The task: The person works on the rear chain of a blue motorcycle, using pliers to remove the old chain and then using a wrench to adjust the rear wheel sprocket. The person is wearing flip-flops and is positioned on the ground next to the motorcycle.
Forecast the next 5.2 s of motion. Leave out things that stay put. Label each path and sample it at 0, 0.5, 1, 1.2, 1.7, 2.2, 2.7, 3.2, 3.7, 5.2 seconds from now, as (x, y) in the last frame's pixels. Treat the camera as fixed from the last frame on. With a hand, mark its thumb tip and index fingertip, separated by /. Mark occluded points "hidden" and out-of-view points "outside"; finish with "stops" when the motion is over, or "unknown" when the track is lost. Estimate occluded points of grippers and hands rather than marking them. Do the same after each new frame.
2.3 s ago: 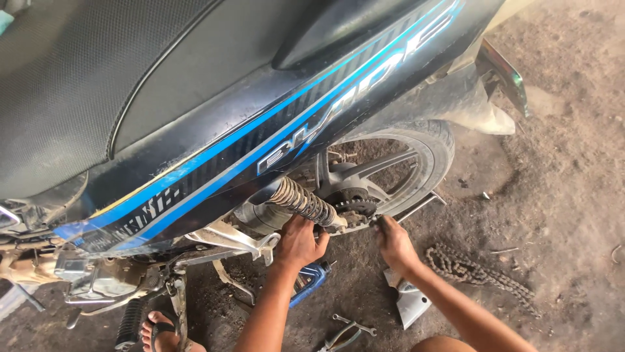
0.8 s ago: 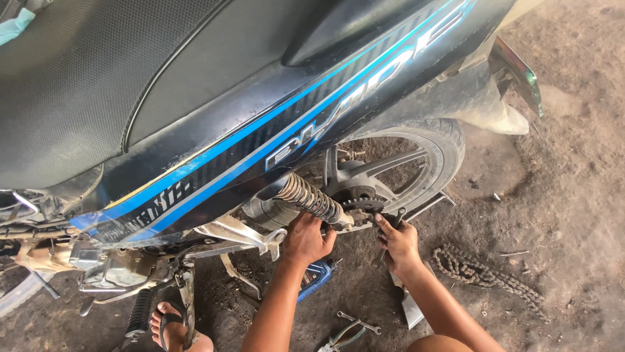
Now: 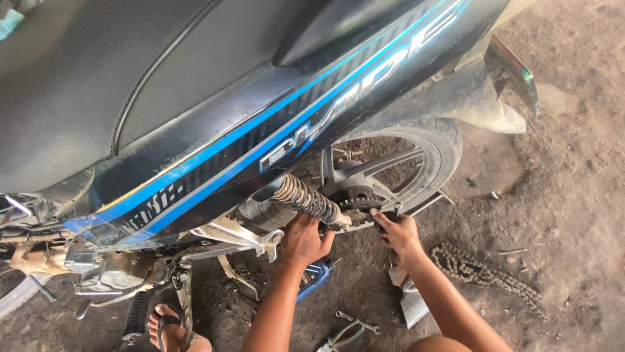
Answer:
left hand: (329, 229)/(322, 211) (329, 229)/(322, 209) (329, 229)/(322, 210) (329, 230)/(322, 210) (329, 229)/(322, 211) (328, 229)/(322, 213) (330, 229)/(322, 212) (330, 229)/(322, 208) (327, 224)/(322, 213) (324, 216)/(314, 205)

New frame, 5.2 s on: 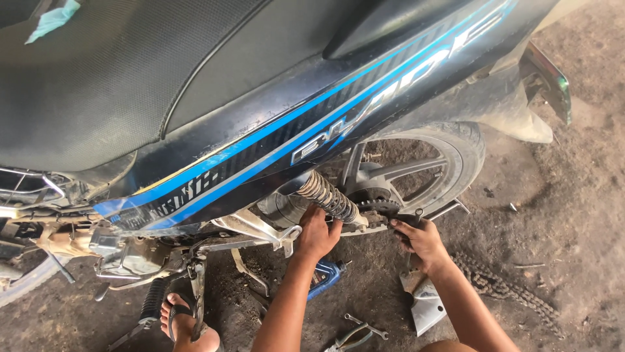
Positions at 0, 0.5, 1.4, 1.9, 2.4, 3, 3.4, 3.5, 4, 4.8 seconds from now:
metal ring wrench: (417, 222) (412, 226) (410, 224) (410, 226) (411, 227) (410, 242) stops

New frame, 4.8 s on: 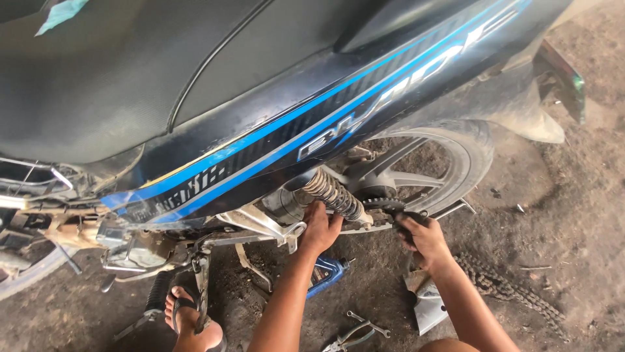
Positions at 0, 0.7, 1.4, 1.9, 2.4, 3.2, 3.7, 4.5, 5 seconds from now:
metal ring wrench: (416, 242) (418, 250) (416, 256) (414, 256) (418, 257) (412, 255) (414, 257) (410, 254) (416, 256)

